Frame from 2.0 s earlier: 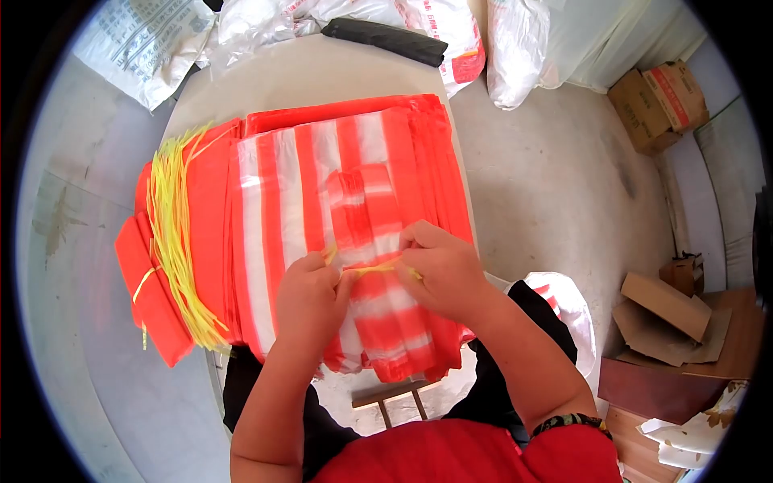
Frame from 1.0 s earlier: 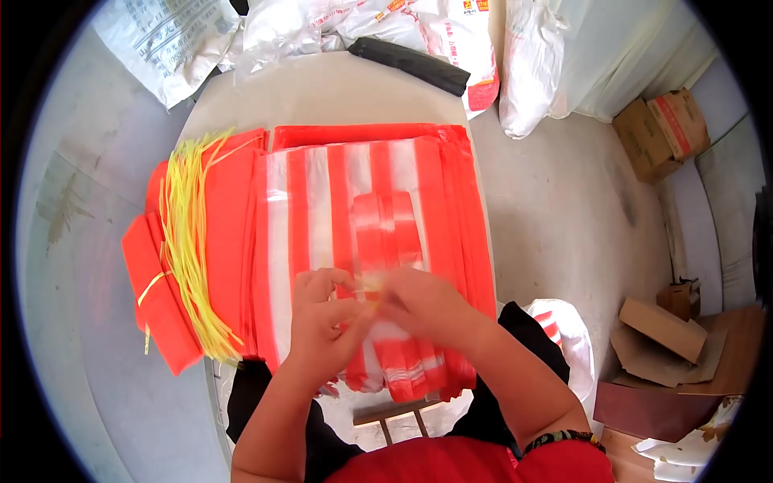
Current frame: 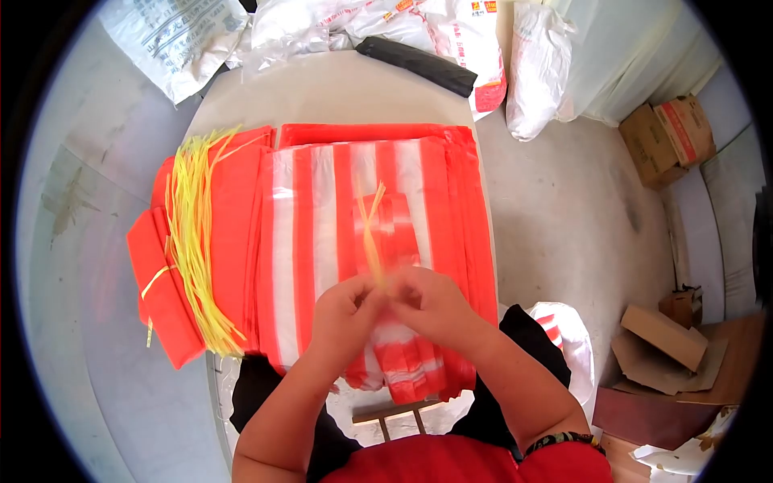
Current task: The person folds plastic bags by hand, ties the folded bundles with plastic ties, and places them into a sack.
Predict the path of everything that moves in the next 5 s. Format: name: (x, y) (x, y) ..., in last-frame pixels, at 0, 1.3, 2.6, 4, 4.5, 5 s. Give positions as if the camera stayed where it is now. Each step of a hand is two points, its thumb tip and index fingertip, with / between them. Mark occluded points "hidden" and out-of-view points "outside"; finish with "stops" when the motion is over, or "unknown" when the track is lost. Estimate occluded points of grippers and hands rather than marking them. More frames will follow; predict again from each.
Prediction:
folded red-and-white striped bag bundle: (394, 293) (397, 296) (366, 306) (474, 313) (461, 327) (410, 341)
yellow plastic tie: (377, 268) (394, 287) (364, 304) (473, 317) (457, 333) (409, 338)
left hand: (382, 291)/(382, 291) (385, 293)/(386, 292) (338, 309)/(355, 299) (436, 376)/(433, 345) (402, 383)/(405, 356) (370, 335)/(361, 313)
right hand: (389, 301)/(395, 296) (403, 304)/(386, 299) (424, 319)/(402, 268) (515, 238)/(510, 227) (522, 235)/(516, 218) (427, 302)/(423, 285)

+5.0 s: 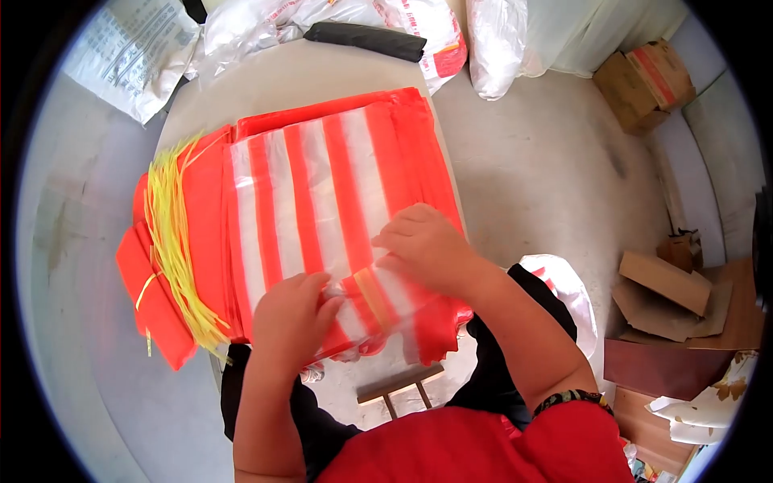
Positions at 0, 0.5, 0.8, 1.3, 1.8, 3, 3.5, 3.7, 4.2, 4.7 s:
folded red-and-white striped bag bundle: (374, 302) (379, 292) (373, 291) (376, 296) (384, 302) (622, 340) (595, 322) (559, 315) (570, 311) (577, 322)
yellow plastic tie: (373, 299) (376, 295) (372, 293) (377, 301) (387, 300) (617, 332) (587, 320) (554, 315) (565, 310) (572, 320)
left hand: (333, 301)/(322, 280) (355, 290)/(341, 287) (344, 291)/(335, 289) (348, 294)/(344, 292) (355, 310)/(347, 309) (494, 431)/(497, 415) (508, 407)/(505, 407) stops
right hand: (386, 261)/(379, 244) (371, 266)/(381, 267) (362, 269)/(381, 263) (355, 284)/(374, 277) (368, 267)/(368, 262) (592, 351)/(599, 320) (577, 336)/(576, 320) (548, 339)/(551, 330) (542, 334)/(550, 315) (534, 338)/(538, 326)

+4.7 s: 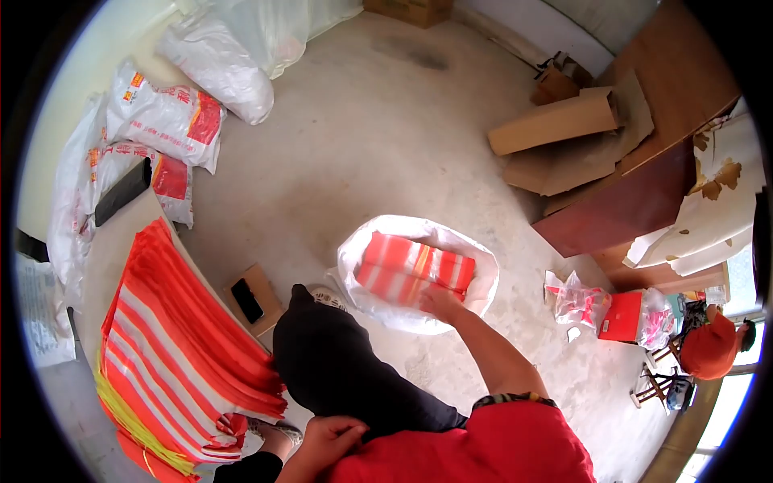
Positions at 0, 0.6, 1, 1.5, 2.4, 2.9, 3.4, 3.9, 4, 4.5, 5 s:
red-and-white striped plastic bags: (159, 369) (159, 369) (159, 369) (159, 369) (159, 369) (159, 369) (154, 391) (151, 392) (151, 393) (153, 393) (157, 396)
open white woven sack: (417, 274) (424, 304) (219, 377) stops
left hand: (362, 427)/(364, 429) (358, 432)/(363, 434) (357, 432)/(361, 433) (358, 435)/(362, 432) (175, 439)/(160, 426) (172, 416)/(153, 396) (173, 420)/(153, 403) (176, 433)/(170, 425) (170, 433)/(166, 423) (155, 442)/(152, 431) (192, 465)/(174, 441)
right hand: (417, 306)/(417, 289) (419, 359)/(416, 352) (406, 302)/(401, 278) (426, 295)/(436, 270) (205, 388)/(166, 369) (182, 381)/(159, 366) (200, 428)/(185, 429) (167, 415)/(179, 417) (165, 413)/(180, 417) (156, 393)/(166, 405) (187, 431)/(183, 428)

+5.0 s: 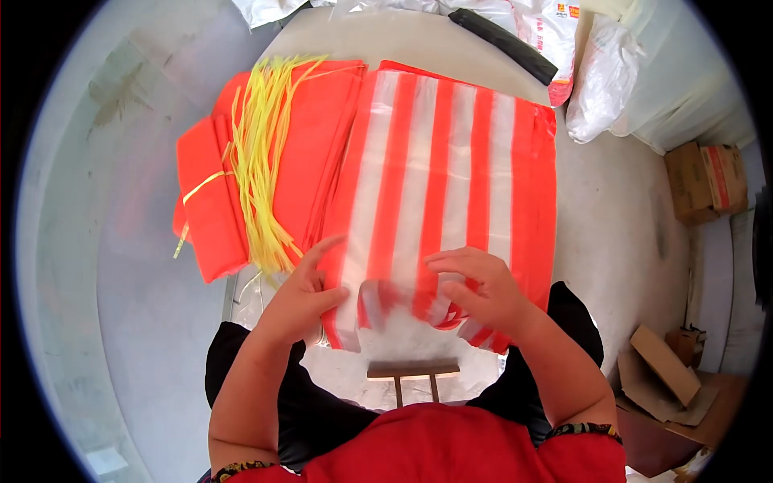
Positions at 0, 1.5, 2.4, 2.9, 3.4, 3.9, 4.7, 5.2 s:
red-and-white striped plastic bags: (432, 205) (439, 195) (452, 201) (457, 195) (472, 191) (458, 192) (448, 191) (447, 189)
left hand: (345, 298)/(341, 242) (416, 283)/(435, 270) (416, 273)/(426, 258) (417, 258)/(425, 255) (432, 284)/(450, 266) (428, 300)/(455, 287) (426, 308)/(447, 297) (424, 283)/(436, 268)
right hand: (445, 285)/(433, 272) (458, 270)/(453, 254) (524, 239)/(515, 225) (546, 250)/(552, 220) (548, 319)/(525, 284) (507, 282)/(488, 265) (448, 247)/(438, 235) (481, 280)/(473, 269)

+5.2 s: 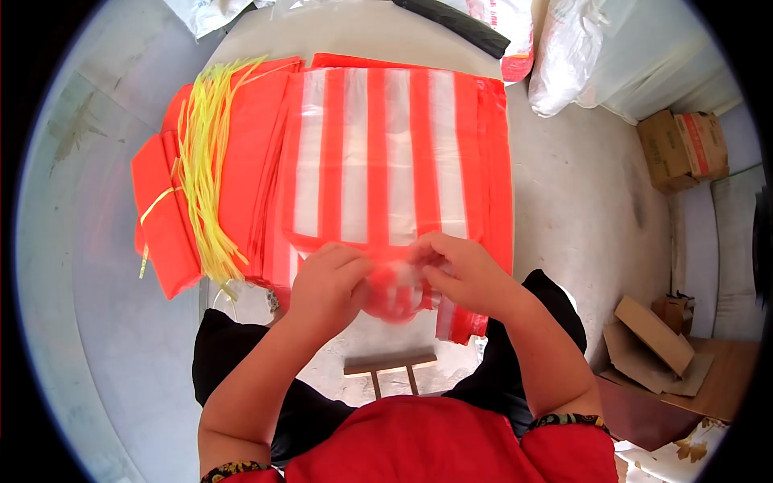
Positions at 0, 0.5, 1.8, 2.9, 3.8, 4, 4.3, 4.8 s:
red-and-white striped plastic bags: (378, 179) (379, 176) (387, 198) (397, 209) (396, 223) (396, 222) (395, 220) (392, 216)
left hand: (363, 280)/(373, 263) (369, 273)/(370, 249) (322, 254)/(311, 257) (301, 269)/(308, 258) (300, 220)/(293, 222) (299, 219)/(292, 219) (302, 216)/(290, 205) (335, 267)/(347, 217)
right hand: (423, 272)/(414, 260) (408, 286)/(393, 267) (433, 230)/(436, 224) (486, 258)/(475, 250) (480, 219)/(483, 221) (483, 215)/(486, 217) (480, 214)/(486, 205) (438, 277)/(425, 225)

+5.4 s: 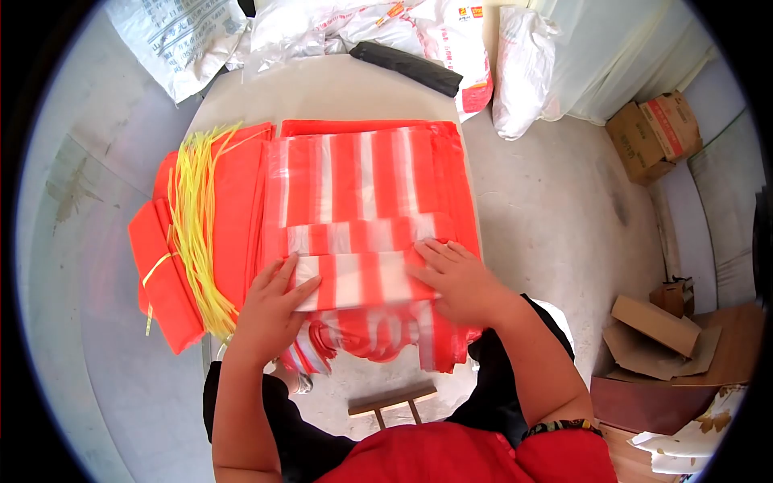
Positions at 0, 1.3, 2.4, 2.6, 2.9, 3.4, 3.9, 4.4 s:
red-and-white striped plastic bags: (365, 266) (365, 271) (370, 303) (370, 299) (375, 291) (378, 275) (374, 275) (367, 263)
left hand: (296, 309)/(314, 280) (332, 298)/(347, 266) (329, 319)/(326, 299) (339, 319)/(336, 286) (353, 330)/(344, 273) (334, 319)/(349, 272) (334, 325)/(358, 287) (372, 335)/(376, 293)
right hand: (440, 295)/(411, 267) (395, 288)/(370, 267) (408, 297)/(406, 290) (385, 329)/(371, 323) (363, 336)/(353, 327) (365, 315)/(362, 302) (423, 243)/(424, 226) (365, 300)/(349, 268)

